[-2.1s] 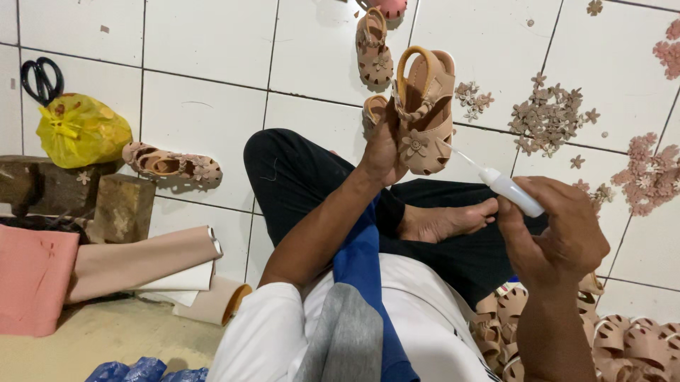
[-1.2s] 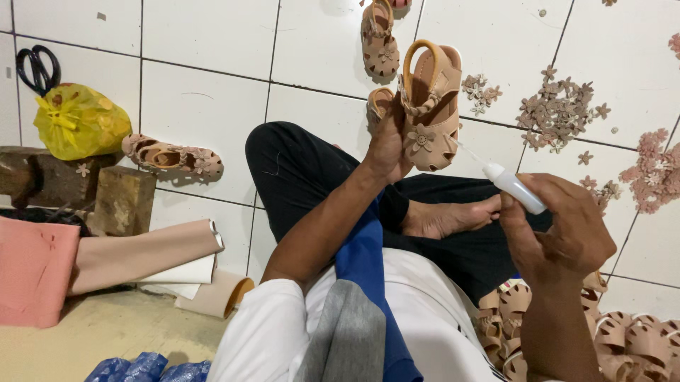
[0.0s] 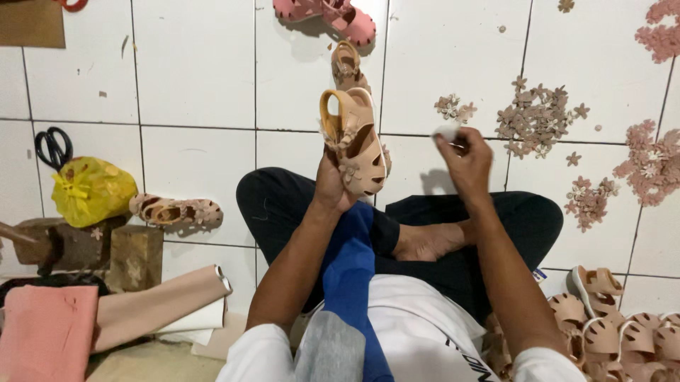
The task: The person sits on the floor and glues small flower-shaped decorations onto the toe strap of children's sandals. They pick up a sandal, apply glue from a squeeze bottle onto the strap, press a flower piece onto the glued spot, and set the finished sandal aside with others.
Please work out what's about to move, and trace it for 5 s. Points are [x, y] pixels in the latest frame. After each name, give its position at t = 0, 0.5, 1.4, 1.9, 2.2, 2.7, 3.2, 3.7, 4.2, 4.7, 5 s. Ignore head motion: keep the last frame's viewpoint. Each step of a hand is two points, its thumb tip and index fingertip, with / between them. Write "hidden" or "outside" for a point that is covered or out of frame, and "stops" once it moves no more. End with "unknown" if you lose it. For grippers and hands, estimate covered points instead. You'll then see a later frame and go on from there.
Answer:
tan child's sandal with yellow-lined heel strap: [354, 141] [349, 145] [495, 182] [491, 182] [492, 182] [491, 180] [491, 179] [491, 179] [493, 180] [488, 182] [503, 191]
white glue squeeze bottle: [447, 134] [414, 121] stops
small tan flower decoration: hidden hidden [577, 226] [603, 223] [581, 224] [571, 218] [512, 215] [508, 217] [506, 219] [496, 219] [509, 225]
left hand: [336, 136]/[368, 131] [332, 136]/[365, 132] [484, 162]/[507, 177] [480, 161]/[506, 174] [480, 158]/[504, 167] [477, 158]/[512, 181] [471, 153]/[506, 166] [467, 151]/[495, 161] [468, 152]/[495, 168] [472, 150]/[497, 169] [490, 156]/[508, 179]
right hand: [433, 134]/[442, 128] [409, 124]/[420, 108] [580, 217]/[585, 218] [605, 230]/[602, 223] [591, 233]/[586, 233] [579, 227]/[585, 216] [528, 222]/[521, 220] [519, 220]/[518, 221] [516, 217]/[516, 219] [511, 219]/[512, 225] [518, 233]/[518, 211]

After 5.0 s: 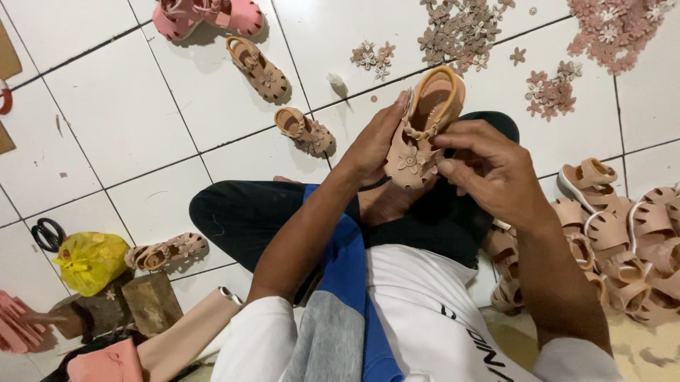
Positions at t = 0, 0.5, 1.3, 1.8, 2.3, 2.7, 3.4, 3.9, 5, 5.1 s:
tan child's sandal with yellow-lined heel strap: [424, 127] [425, 139] [434, 113] [344, 141] [299, 174] [263, 150] [273, 148] [345, 146] [251, 164] [251, 164]
small tan flower decoration: [433, 161] [423, 171] [390, 166] [365, 162] [329, 158] [306, 155] [312, 149] hidden hidden hidden
left hand: [403, 96]/[436, 110] [411, 100]/[427, 110] [415, 144]/[411, 134] [324, 95]/[361, 112] [295, 117]/[332, 130] [242, 128]/[283, 116] [248, 133]/[281, 116] [344, 117]/[358, 126] [354, 192]/[343, 196] [352, 198]/[348, 196]
right hand: [443, 166]/[438, 144] [424, 175]/[422, 167] [428, 150]/[423, 139] [371, 172]/[367, 162] [328, 202]/[325, 191] [356, 103]/[359, 94] [380, 159]/[373, 131] [369, 164]/[343, 142] [356, 192]/[351, 187] [356, 195]/[353, 193]

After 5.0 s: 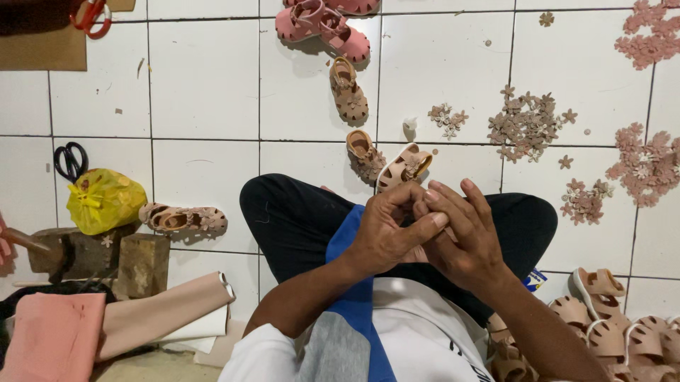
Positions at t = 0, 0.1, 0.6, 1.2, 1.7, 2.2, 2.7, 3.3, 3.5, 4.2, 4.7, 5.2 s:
left hand: [439, 220]/[424, 221] [439, 225]/[433, 222] [421, 212]/[438, 211] [428, 293]/[460, 246] [466, 189]/[464, 174] [467, 190]/[453, 182] [451, 184]/[445, 160] [437, 184]/[439, 182] [433, 179]/[434, 182] [432, 161]/[439, 173] [426, 161]/[432, 171] [425, 156]/[444, 169]
right hand: [421, 223]/[424, 217] [423, 225]/[426, 222] [427, 230]/[417, 222] [541, 330]/[468, 310] [533, 207]/[471, 175] [524, 206]/[467, 190] [470, 236]/[467, 183] [428, 207]/[431, 188] [424, 204]/[426, 188] [424, 202]/[433, 172] [420, 200]/[428, 173] [420, 198]/[428, 169]

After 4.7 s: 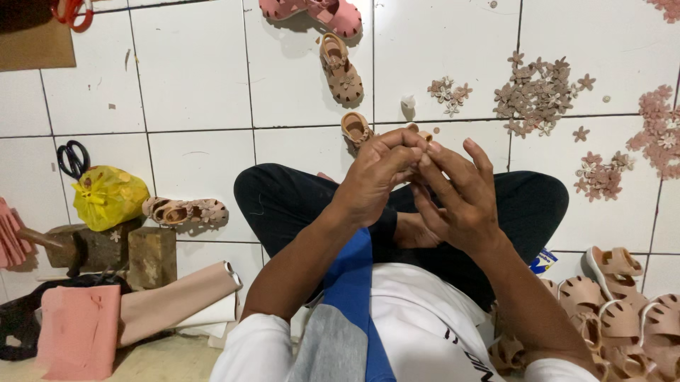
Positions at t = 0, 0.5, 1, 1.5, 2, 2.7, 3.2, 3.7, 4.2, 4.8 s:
left hand: [418, 146]/[425, 156] [417, 141]/[437, 153] [412, 142]/[432, 150] [390, 268]/[429, 265] [435, 174]/[423, 137] [419, 134]/[420, 136] [422, 138]/[425, 118] [427, 142]/[421, 118] [434, 208]/[427, 159] [455, 213]/[448, 170]
right hand: [415, 186]/[421, 159] [415, 184]/[421, 155] [413, 183]/[418, 153] [424, 188]/[430, 156] [424, 186]/[426, 159] [417, 170]/[416, 146] [418, 167]/[424, 133] [412, 167]/[418, 131] [424, 192]/[439, 161] [418, 196]/[443, 173]

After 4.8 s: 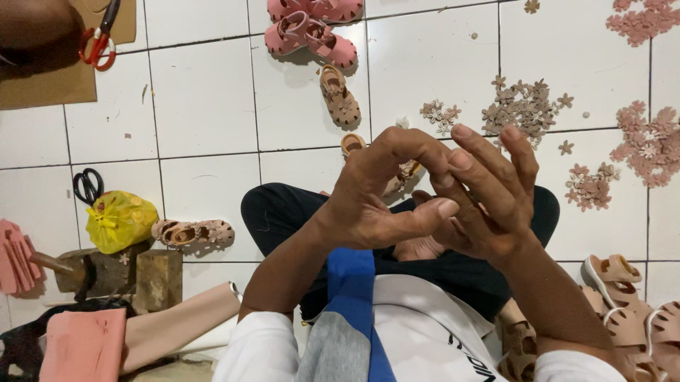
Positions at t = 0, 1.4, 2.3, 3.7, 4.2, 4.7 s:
left hand: [445, 209]/[435, 170] [416, 135]/[401, 143] [409, 137]/[402, 135] [417, 143]/[419, 136] stops
right hand: [413, 200]/[433, 175] [404, 169]/[405, 139] [400, 169]/[400, 139] [448, 144]/[422, 138] [454, 144]/[432, 139] [453, 144]/[432, 141]

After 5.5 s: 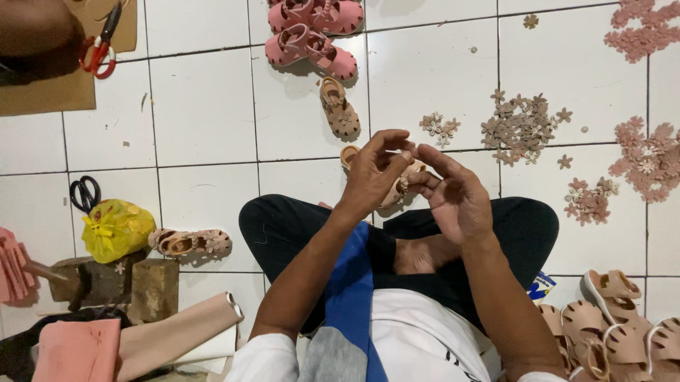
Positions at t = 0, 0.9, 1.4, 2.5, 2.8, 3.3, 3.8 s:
left hand: [410, 154]/[409, 138] [423, 168]/[415, 171] [419, 165]/[417, 165] [417, 150]/[408, 146] [418, 149]/[410, 147] [418, 141]/[411, 145] [416, 141]/[412, 149]
right hand: [453, 165]/[424, 147] [406, 191]/[408, 160] [403, 188]/[405, 160] [414, 181]/[412, 151] [411, 179]/[414, 154] stops

